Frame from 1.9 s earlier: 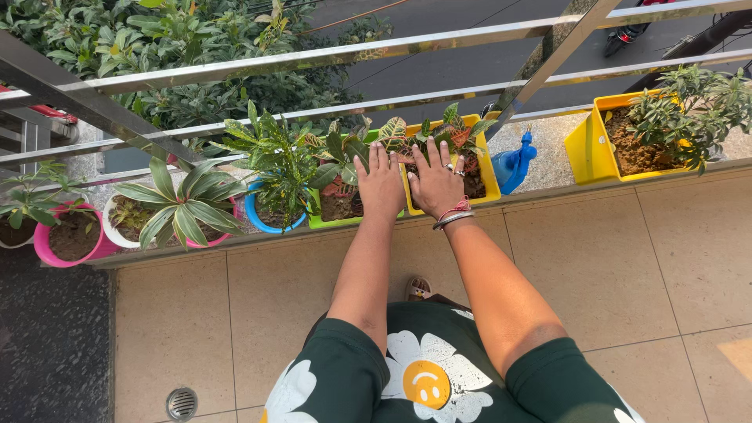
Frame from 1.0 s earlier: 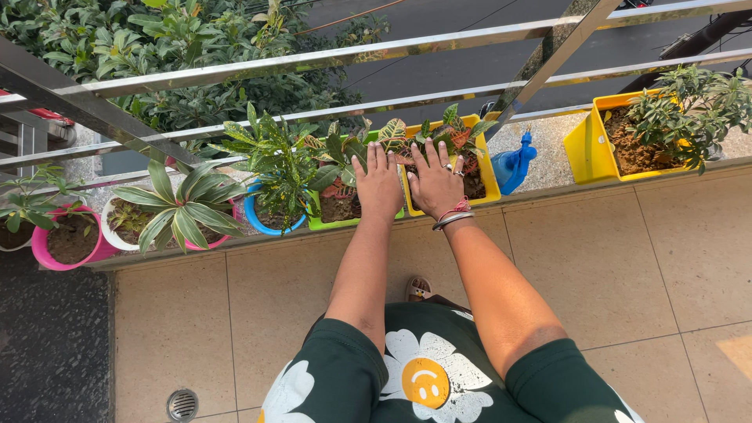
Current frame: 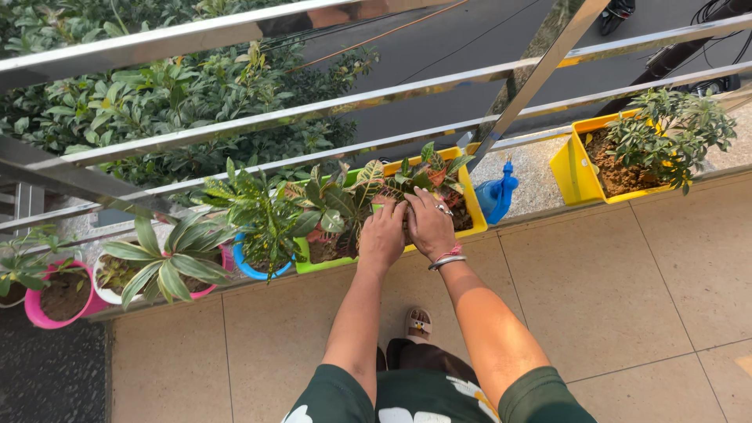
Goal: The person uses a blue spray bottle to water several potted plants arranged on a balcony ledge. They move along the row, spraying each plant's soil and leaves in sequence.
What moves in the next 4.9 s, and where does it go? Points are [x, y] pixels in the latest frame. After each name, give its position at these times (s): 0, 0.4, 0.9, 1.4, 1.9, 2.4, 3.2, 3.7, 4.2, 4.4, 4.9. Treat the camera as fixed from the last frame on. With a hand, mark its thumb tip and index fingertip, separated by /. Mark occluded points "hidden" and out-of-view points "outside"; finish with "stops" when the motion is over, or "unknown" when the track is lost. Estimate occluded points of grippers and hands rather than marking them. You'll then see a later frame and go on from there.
blue spray bottle: [496, 196] [496, 196] [488, 198] [510, 214] [412, 253] [394, 263] [406, 263] [409, 257] [413, 268] [408, 273] [404, 271]
left hand: [399, 225]/[402, 202] [413, 219]/[417, 209] [411, 230]/[416, 222] [432, 232]/[435, 225] [409, 239]/[414, 245] [415, 244]/[397, 235] [422, 233]/[398, 225] [432, 229]/[430, 211] [430, 242]/[426, 222] [437, 229]/[430, 209] [424, 245]/[405, 221]
right hand: [409, 211]/[408, 193] [476, 209]/[498, 198] [486, 200]/[482, 214] [511, 212]/[499, 218] [441, 245]/[423, 251] [415, 243]/[403, 241] [417, 230]/[406, 231] [415, 244]/[402, 241] [417, 245]/[398, 243] [419, 249]/[404, 247] [423, 248]/[403, 250]

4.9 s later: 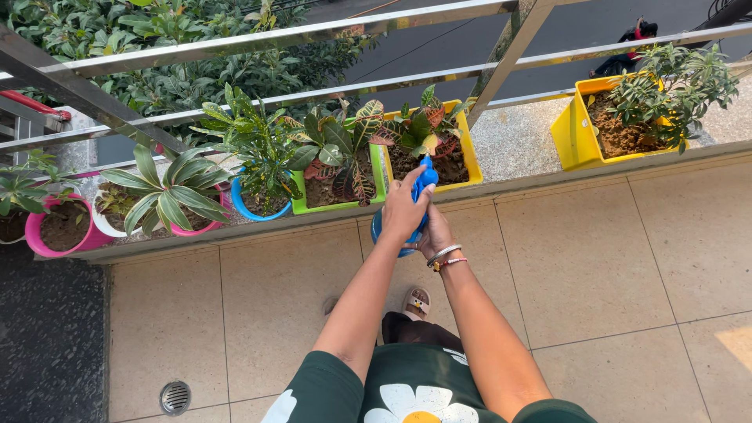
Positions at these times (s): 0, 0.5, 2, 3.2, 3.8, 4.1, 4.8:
blue spray bottle: [410, 208] [409, 202] [413, 203] [382, 208] [356, 204] [349, 200] [339, 203]
left hand: [430, 189]/[413, 166] [432, 196]/[404, 187] [437, 195]/[407, 187] [382, 200]/[363, 198] [346, 188]/[333, 176] [350, 186]/[350, 167] [340, 169]/[335, 158]
right hand: [429, 193]/[409, 198] [425, 193]/[411, 198] [428, 193]/[413, 196] [376, 203]/[373, 210] [363, 190]/[351, 204] [351, 202]/[342, 208] [347, 198]/[340, 204]

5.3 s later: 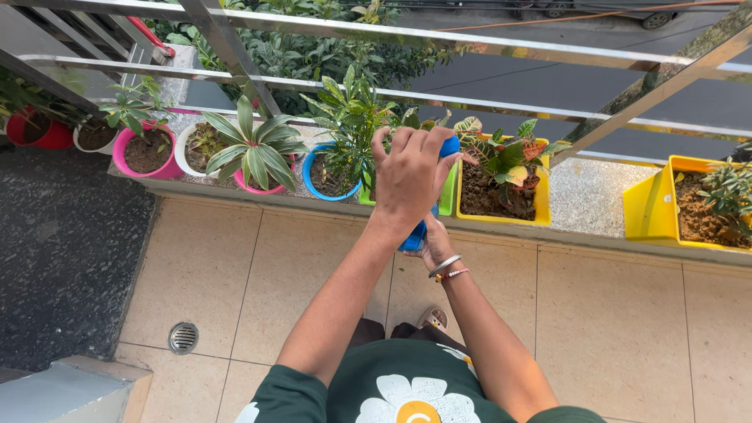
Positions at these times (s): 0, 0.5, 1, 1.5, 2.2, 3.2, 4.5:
blue spray bottle: [419, 211] [423, 207] [418, 210] [411, 212] [390, 209] [370, 216] [302, 194]
left hand: [455, 160]/[445, 136] [431, 195]/[398, 178] [434, 197]/[406, 200] [424, 197]/[409, 204] [398, 196]/[388, 203] [375, 207]/[363, 211] [298, 168]/[292, 185]
right hand: [423, 203]/[407, 212] [429, 199]/[411, 204] [435, 198]/[414, 204] [426, 198]/[405, 204] [403, 195]/[387, 206] [368, 206]/[359, 214] [297, 166]/[292, 189]

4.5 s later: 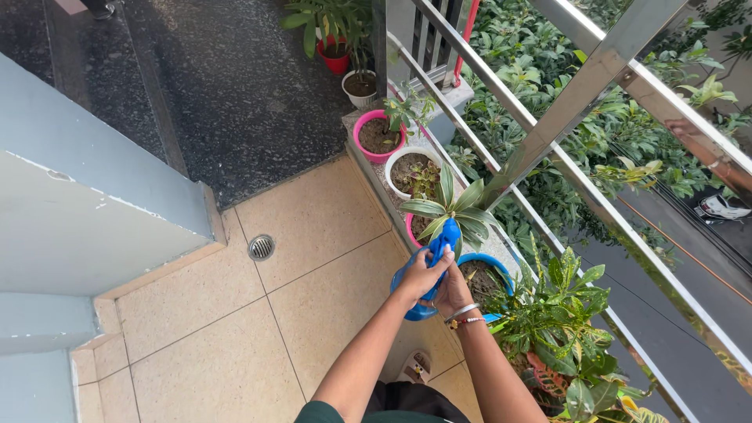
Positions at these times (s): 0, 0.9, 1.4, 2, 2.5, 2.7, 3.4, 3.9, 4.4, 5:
blue spray bottle: [430, 268] [407, 209] [391, 176] [380, 163] [379, 178] [375, 179] [364, 174] [380, 194] [385, 206] [395, 220]
left hand: [450, 254]/[431, 251] [424, 189]/[428, 171] [406, 131]/[409, 115] [408, 105]/[412, 92] [395, 169]/[382, 164] [393, 168]/[387, 168] [380, 159]/[375, 162] [397, 182]/[394, 183] [405, 196]/[400, 194] [424, 209]/[419, 204]
right hand: [450, 251]/[428, 254] [415, 200]/[402, 202] [395, 184]/[387, 188] [389, 173]/[382, 180] [391, 175]/[378, 176] [389, 174]/[377, 173] [379, 164]/[367, 165] [393, 180]/[385, 180] [399, 194]/[390, 195] [421, 207]/[407, 205]

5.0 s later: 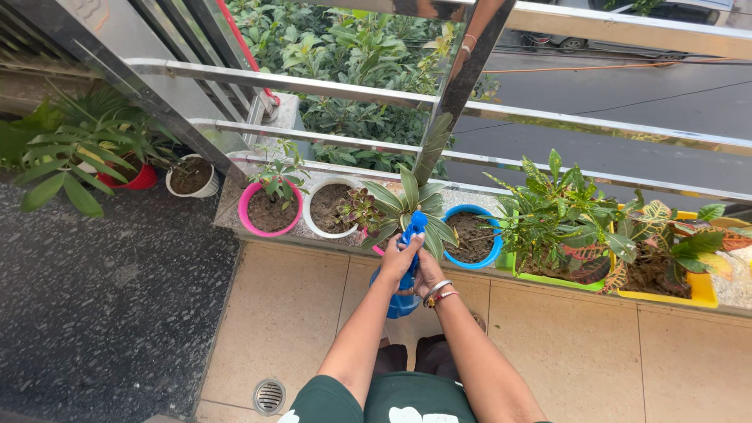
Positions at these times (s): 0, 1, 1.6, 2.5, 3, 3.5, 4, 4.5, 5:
blue spray bottle: [405, 268] [436, 258] [453, 273] [530, 286] [547, 289] [570, 286] [574, 285] [590, 291] [593, 305]
left hand: [420, 237]/[400, 234] [445, 246]/[427, 238] [468, 265]/[441, 257] [547, 274]/[519, 260] [568, 274]/[535, 264] [600, 271]/[560, 259] [600, 270]/[564, 257] [606, 278]/[573, 263] [614, 290]/[578, 275]
right hand: [416, 238]/[398, 246] [441, 250]/[427, 256] [466, 266]/[444, 277] [541, 275]/[520, 283] [560, 276]/[535, 283] [594, 272]/[563, 274] [590, 271]/[566, 272] [600, 277]/[577, 281] [611, 289]/[582, 294]

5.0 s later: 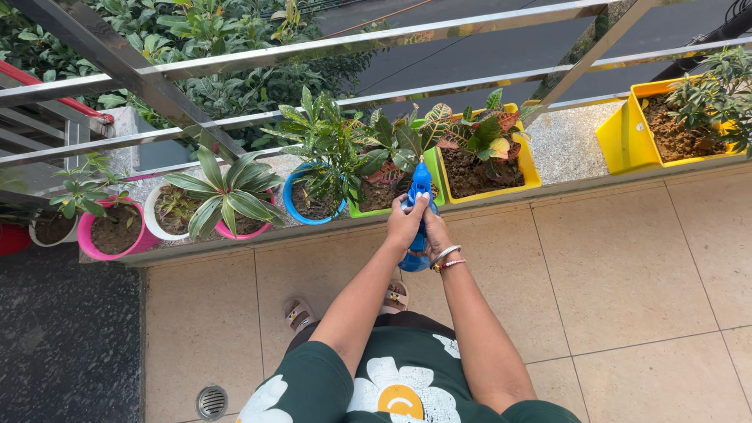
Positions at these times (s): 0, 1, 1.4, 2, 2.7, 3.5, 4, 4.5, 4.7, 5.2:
blue spray bottle: [417, 219] [415, 215] [435, 211] [472, 193] [484, 198] [485, 195] [479, 201] [481, 204] [475, 208] [466, 207]
left hand: [425, 198]/[406, 195] [418, 200]/[406, 195] [446, 188]/[431, 185] [492, 168]/[465, 169] [501, 176]/[474, 174] [503, 173]/[478, 172] [496, 177]/[472, 175] [493, 178]/[470, 178] [489, 178]/[464, 180] [481, 180]/[453, 173]
right hand: [422, 199]/[408, 211] [418, 203]/[407, 212] [448, 190]/[430, 200] [486, 172]/[469, 185] [499, 176]/[478, 190] [499, 174]/[482, 188] [491, 178]/[473, 190] [490, 178]/[471, 193] [487, 179]/[466, 196] [477, 182]/[457, 199]

